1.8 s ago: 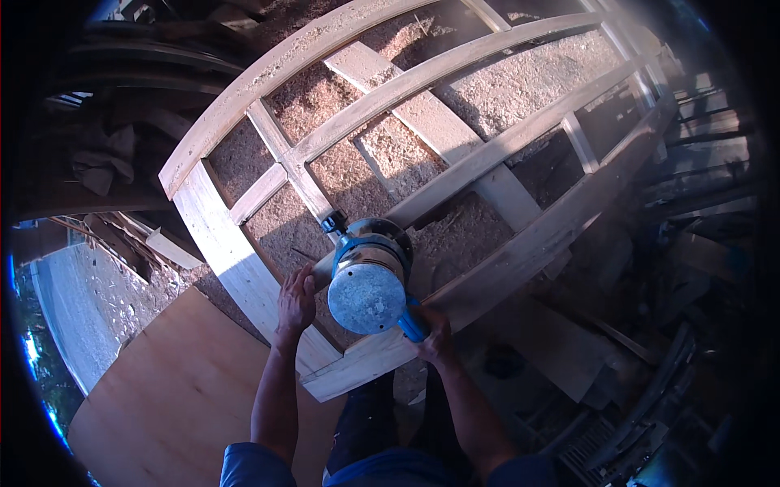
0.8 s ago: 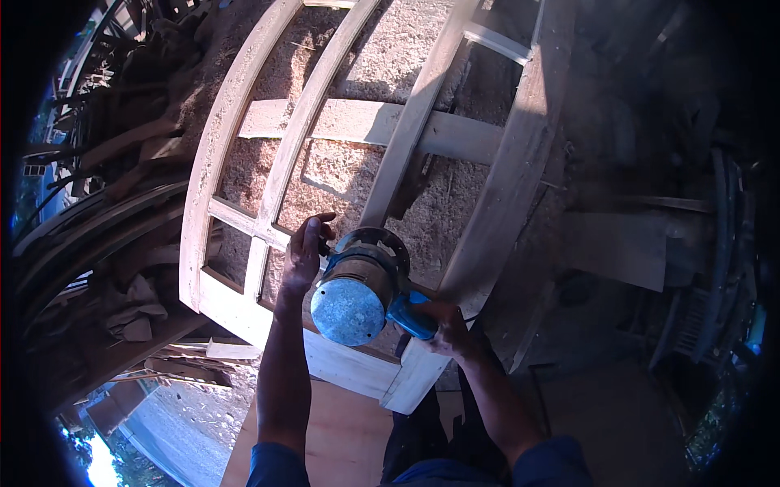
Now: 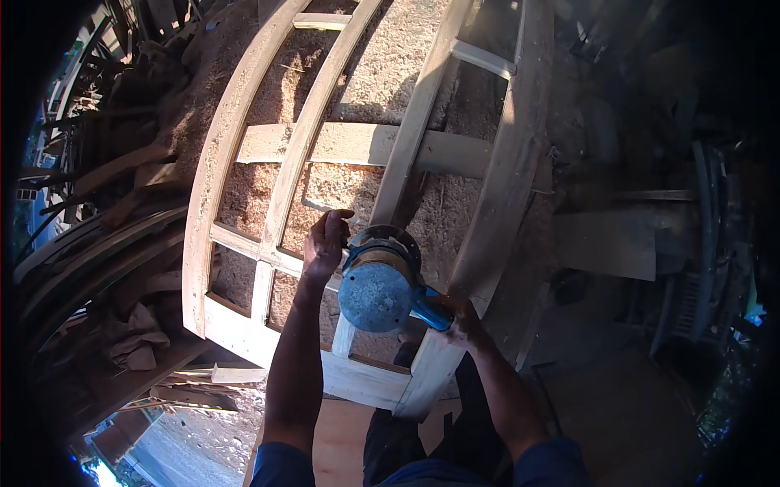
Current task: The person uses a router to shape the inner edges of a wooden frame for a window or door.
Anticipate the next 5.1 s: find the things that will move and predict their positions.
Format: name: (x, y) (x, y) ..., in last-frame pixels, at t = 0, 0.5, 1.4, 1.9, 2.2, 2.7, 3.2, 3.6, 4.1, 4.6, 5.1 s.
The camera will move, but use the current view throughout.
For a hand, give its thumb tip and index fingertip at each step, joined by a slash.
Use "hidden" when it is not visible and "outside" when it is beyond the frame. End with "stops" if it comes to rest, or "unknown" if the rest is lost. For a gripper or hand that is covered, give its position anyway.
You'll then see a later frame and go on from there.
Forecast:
blue and silver electric router: (380, 280) (391, 258) (409, 213) (417, 186) (421, 170) (427, 145) (433, 116) (435, 97) (442, 71) (446, 56) (448, 37)
left hand: (336, 209)/(351, 215) (342, 184)/(357, 192) (358, 138)/(370, 151) (368, 115)/(378, 128) (373, 99)/(384, 113) (380, 79)/(388, 94) (384, 62)/(396, 77) (387, 49)/(397, 62) (393, 30)/(407, 43) (402, 21)/(408, 33) (416, 14)/(412, 10)
right hand: (429, 330)/(426, 304) (438, 307)/(437, 282) (455, 267)/(452, 245) (465, 249)/(463, 218) (469, 237)/(467, 204) (476, 208)/(477, 182) (485, 175)/(485, 153) (490, 152)/(485, 137) (499, 126)/(493, 112) (502, 108)/(497, 96) (506, 82)/(498, 70)

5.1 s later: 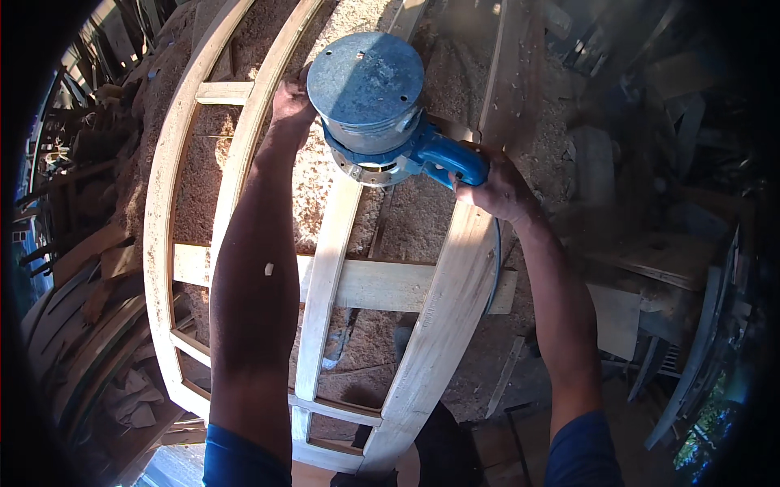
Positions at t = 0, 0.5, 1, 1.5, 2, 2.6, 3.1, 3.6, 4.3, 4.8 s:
blue and silver electric router: (374, 114) (380, 98) (381, 118) (411, 167) (404, 230) (345, 428) (353, 466) (367, 453) (369, 448) (353, 444)
left hand: (328, 80)/(327, 67) (331, 75)/(318, 52) (332, 77)/(339, 69) (329, 114)/(345, 134) (324, 185)/(347, 195) (268, 384)/(293, 387) (297, 437)/(314, 439) (317, 425)/(331, 427) (316, 419)/(332, 420) (301, 414)/(316, 416)
right hand: (459, 187)/(450, 161) (456, 169)/(451, 144) (455, 190)/(457, 160) (467, 239)/(463, 217) (468, 289)/(463, 277) (413, 447)/(407, 440) (400, 478)/(394, 470) (412, 467)/(409, 455) (415, 462)/(410, 450) (398, 460)/(395, 450)

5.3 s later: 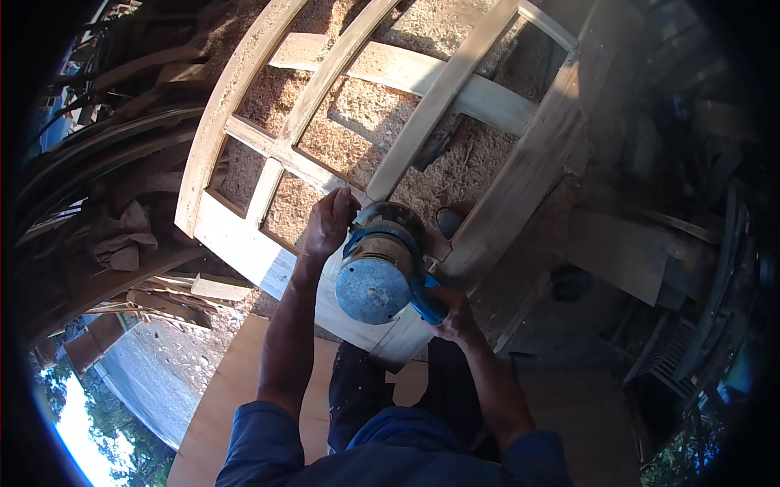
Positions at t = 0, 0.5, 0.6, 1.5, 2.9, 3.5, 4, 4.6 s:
blue and silver electric router: (379, 267) (368, 257) (370, 257) (363, 271) (343, 306) (367, 316) (412, 307) (428, 308)
left hand: (345, 187)/(355, 209) (332, 181)/(343, 201) (334, 181)/(343, 200) (321, 202)/(332, 220) (299, 248)/(313, 260) (315, 260)/(329, 271) (343, 275)/(350, 271) (359, 281)/(365, 280)
right hand: (422, 316)/(424, 298) (411, 309)/(411, 290) (411, 308)/(411, 289) (407, 322)/(408, 300) (390, 342)/(387, 325) (413, 346)/(412, 331) (467, 329)/(467, 307) (482, 321)/(479, 300)

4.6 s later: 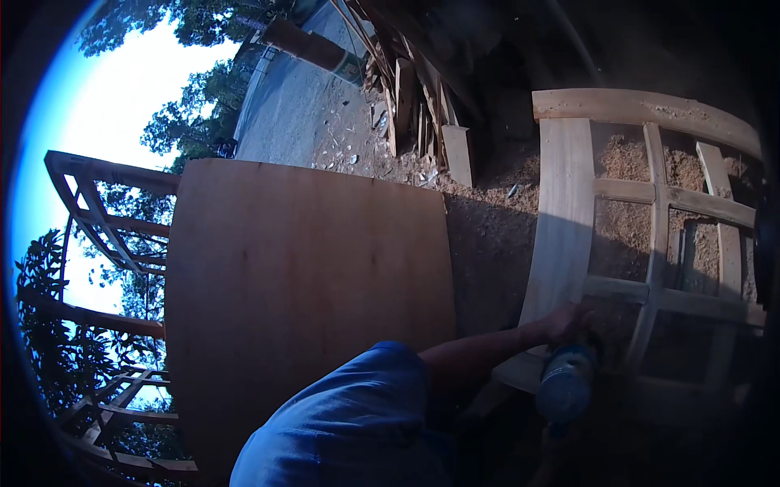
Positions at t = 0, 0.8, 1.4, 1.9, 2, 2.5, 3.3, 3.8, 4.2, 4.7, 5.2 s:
blue and silver electric router: (567, 382) (580, 384) (589, 383) (601, 387) (601, 386) (607, 383) (615, 352) (610, 345) (627, 334) (628, 326) (616, 324)
left hand: (593, 318)/(588, 321) (611, 318)/(603, 324) (627, 327)/(619, 328) (642, 333)/(635, 331) (644, 331)/(635, 332) (648, 324)/(639, 325) (651, 297)/(643, 300) (659, 290)/(649, 290) (670, 270)/(654, 281) (671, 262)/(655, 274) (658, 260)/(643, 271)
right hand: (551, 429)/(572, 419) (552, 431)/(579, 421) (561, 426)/(585, 420) (565, 431)/(588, 425) (566, 431)/(588, 425) (568, 430)/(589, 423) (572, 414)/(602, 396) (566, 404)/(590, 392) (587, 391)/(603, 380) (593, 383)/(604, 375) (580, 381)/(596, 370)

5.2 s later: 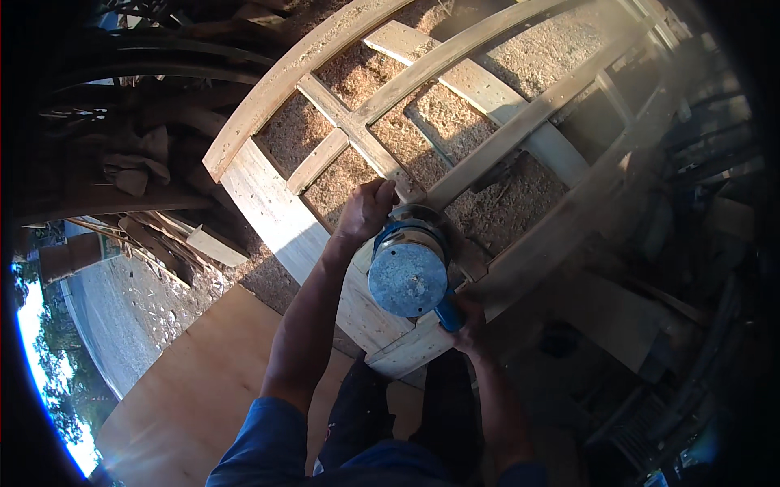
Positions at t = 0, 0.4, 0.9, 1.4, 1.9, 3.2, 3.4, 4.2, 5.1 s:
blue and silver electric router: (411, 264) (395, 274) (373, 292) (366, 299) (369, 304) (414, 345) (412, 345) (438, 327) (465, 308)
left hand: (391, 182)/(391, 201) (373, 196)/(375, 213) (348, 215)/(352, 233) (337, 228)/(343, 245) (334, 236)/(344, 253) (377, 285)/(385, 298) (379, 284)/(386, 298) (411, 258)/(413, 273) (442, 237)/(441, 252)
right hand: (439, 325)/(442, 304) (423, 334)/(425, 312) (410, 346)/(411, 325) (406, 353)/(407, 328) (414, 353)/(412, 328) (454, 384)/(454, 361) (453, 380)/(453, 362) (470, 372)/(474, 351) (492, 359)/(496, 335)

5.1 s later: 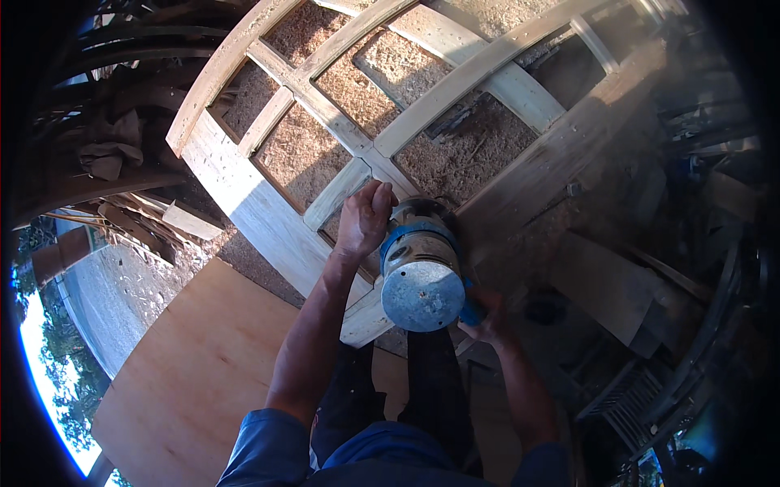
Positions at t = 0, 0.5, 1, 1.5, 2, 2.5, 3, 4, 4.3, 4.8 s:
blue and silver electric router: (420, 265) (427, 265) (430, 266) (431, 269) (434, 271) (435, 268) (441, 270) (433, 284) (425, 288) (410, 298)
left hand: (386, 185)/(390, 203) (392, 181)/(394, 200) (398, 182)/(399, 201) (409, 182)/(408, 201) (409, 187)/(408, 205) (407, 183)/(406, 203) (414, 185)/(413, 206) (405, 199)/(404, 217) (396, 206)/(397, 224) (381, 220)/(383, 237)
right hand: (459, 325)/(462, 297) (463, 319)/(464, 295) (462, 322)/(464, 299) (455, 327)/(458, 307) (458, 330)/(462, 310) (466, 324)/(469, 301) (468, 327)/(472, 305) (455, 337)/(461, 318) (450, 340)/(456, 320) (443, 347)/(447, 326)

